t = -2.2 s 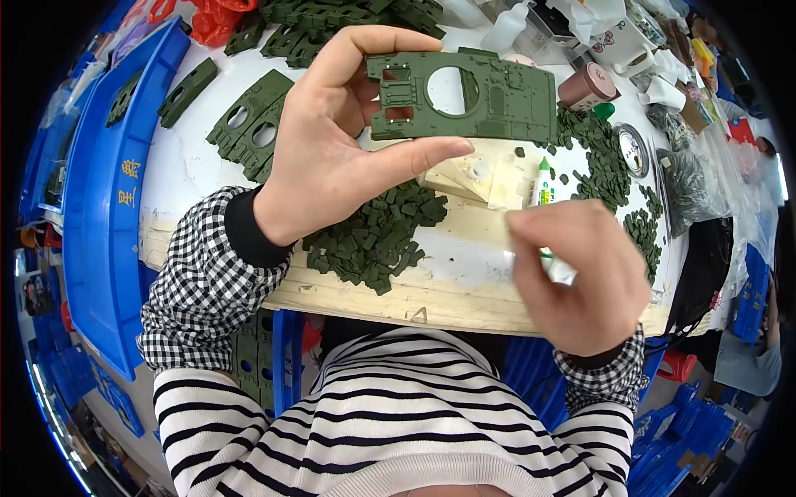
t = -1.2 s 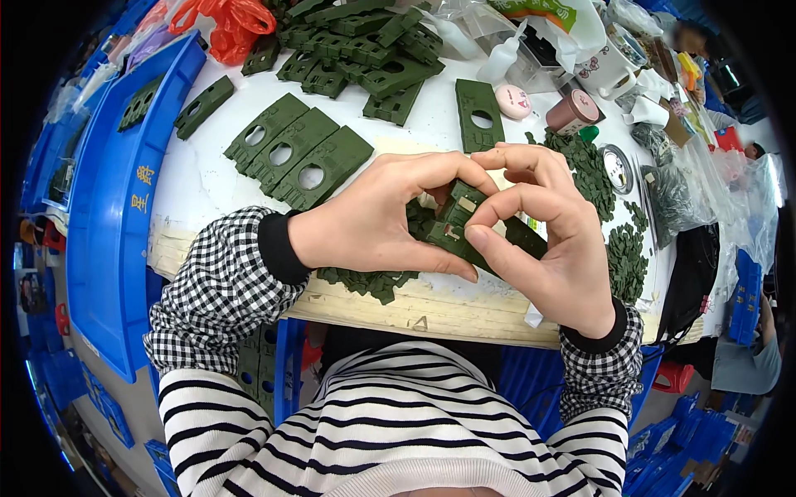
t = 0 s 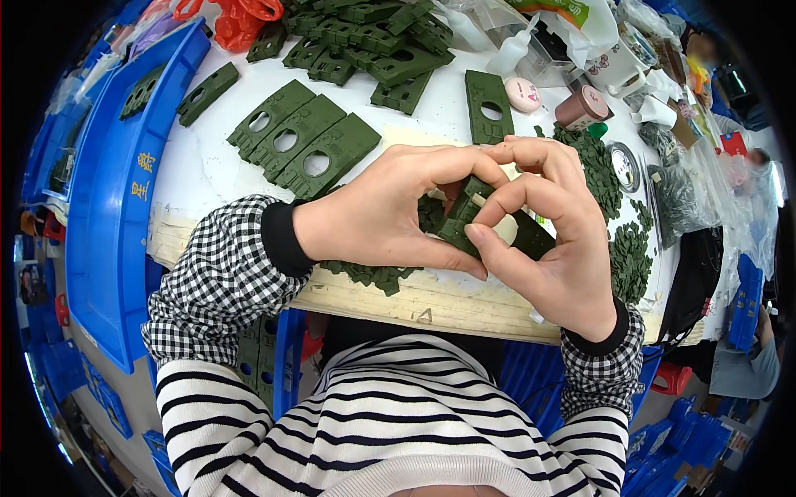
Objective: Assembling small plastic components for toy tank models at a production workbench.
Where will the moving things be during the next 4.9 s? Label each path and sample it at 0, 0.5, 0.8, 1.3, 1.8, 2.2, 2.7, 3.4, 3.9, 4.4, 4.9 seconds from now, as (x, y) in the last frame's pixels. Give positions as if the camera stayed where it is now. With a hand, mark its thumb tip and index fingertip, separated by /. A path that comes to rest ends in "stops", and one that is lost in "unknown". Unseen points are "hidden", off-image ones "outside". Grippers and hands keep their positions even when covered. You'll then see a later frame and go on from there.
green toy tank hull: (494, 224) (500, 225) (501, 228) (437, 198) (415, 153) (434, 114) (455, 130) (455, 151) (450, 158) stops
small green plastic hatch: (463, 229) (461, 224) (456, 215) (466, 127) (457, 97) (489, 96) (517, 112) (519, 152) (515, 167) stops
small green plastic cover piece: hidden hidden hidden hidden hidden (584, 259) (639, 182) (538, 173) (514, 194) (506, 198) (505, 198)
left hand: (461, 264)/(504, 190) (469, 269)/(506, 189) (466, 269)/(505, 157) (451, 97)/(492, 123) (386, 65)/(451, 81) (307, 33)/(465, 77) (403, 192)/(472, 87) (462, 228)/(480, 118) (467, 204)/(485, 133) stops
right hand: (486, 235)/(493, 225) (545, 201)/(553, 186) (559, 185)/(544, 199) (611, 177)/(604, 178) (597, 261)/(603, 254) (590, 258)/(597, 254) (647, 200)/(646, 174) (551, 184)/(547, 174) (524, 208)/(524, 198) (517, 210)/(522, 201) (516, 210)/(525, 202)

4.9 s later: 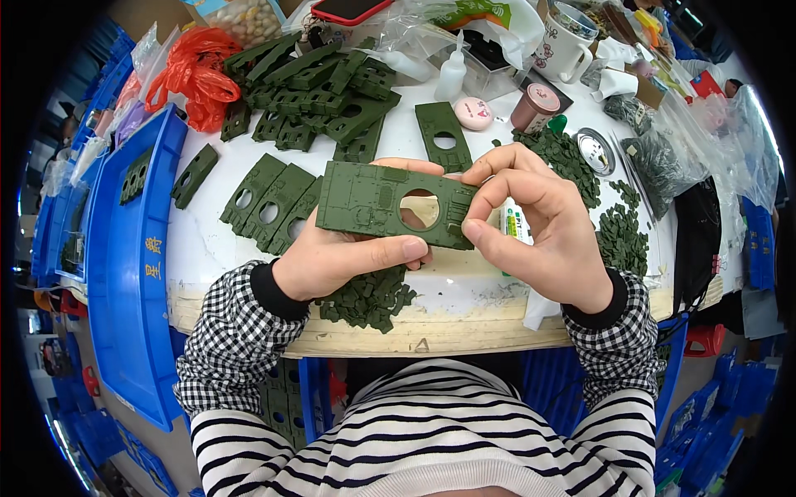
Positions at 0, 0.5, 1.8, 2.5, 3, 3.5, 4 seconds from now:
small green plastic hatch: (460, 199) (460, 197) (452, 191) (452, 191) (455, 192) (473, 188) (457, 216)
small green plastic cover piece: (458, 226) (455, 225) (452, 220) (449, 221) (454, 222) (474, 216) (439, 241)
left hand: (422, 244)/(433, 170) (420, 244)/(432, 171) (415, 246)/(425, 153) (414, 250)/(422, 153) (416, 254)/(423, 150) (388, 255)/(376, 149) (328, 243)/(330, 192)
right hand: (470, 235)/(477, 225) (473, 232)/(481, 221) (464, 239)/(463, 194) (462, 241)/(462, 219) (461, 241)/(472, 161) (478, 235)/(484, 165) (452, 249)/(488, 208)

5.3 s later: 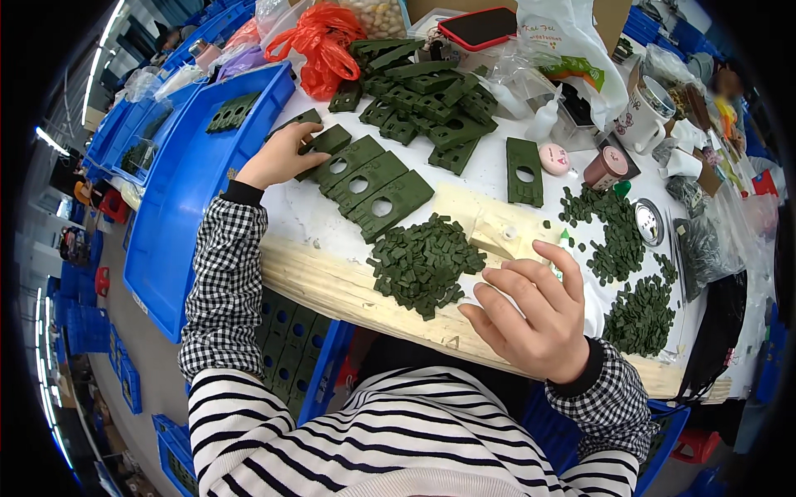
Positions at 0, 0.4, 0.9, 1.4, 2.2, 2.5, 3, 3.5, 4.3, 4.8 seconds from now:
green toy tank hull: (298, 123) (293, 129) (401, 90) (568, 203) (552, 200) (546, 202) (541, 207) (540, 223) stops
small rounded green hatch: hidden hidden hidden hidden (606, 208) (588, 207) (581, 216) (564, 226) stops
left hand: (324, 153)/(320, 129) (289, 140)/(284, 109) (345, 120)/(357, 68) (494, 228)/(531, 174) (494, 242)/(528, 185) (491, 242)/(526, 186) (491, 245)/(528, 192) (498, 253)/(536, 206) (494, 259)/(533, 212) (495, 260)/(531, 212)
right hand: (471, 304)/(489, 293) (539, 255)/(556, 245) (633, 226)/(637, 223) (608, 233)/(614, 231) (604, 216)/(602, 194) (593, 221)/(593, 197) (586, 222)/(581, 213) (566, 232)/(568, 228) (563, 231)/(572, 230) (566, 230)/(575, 230)

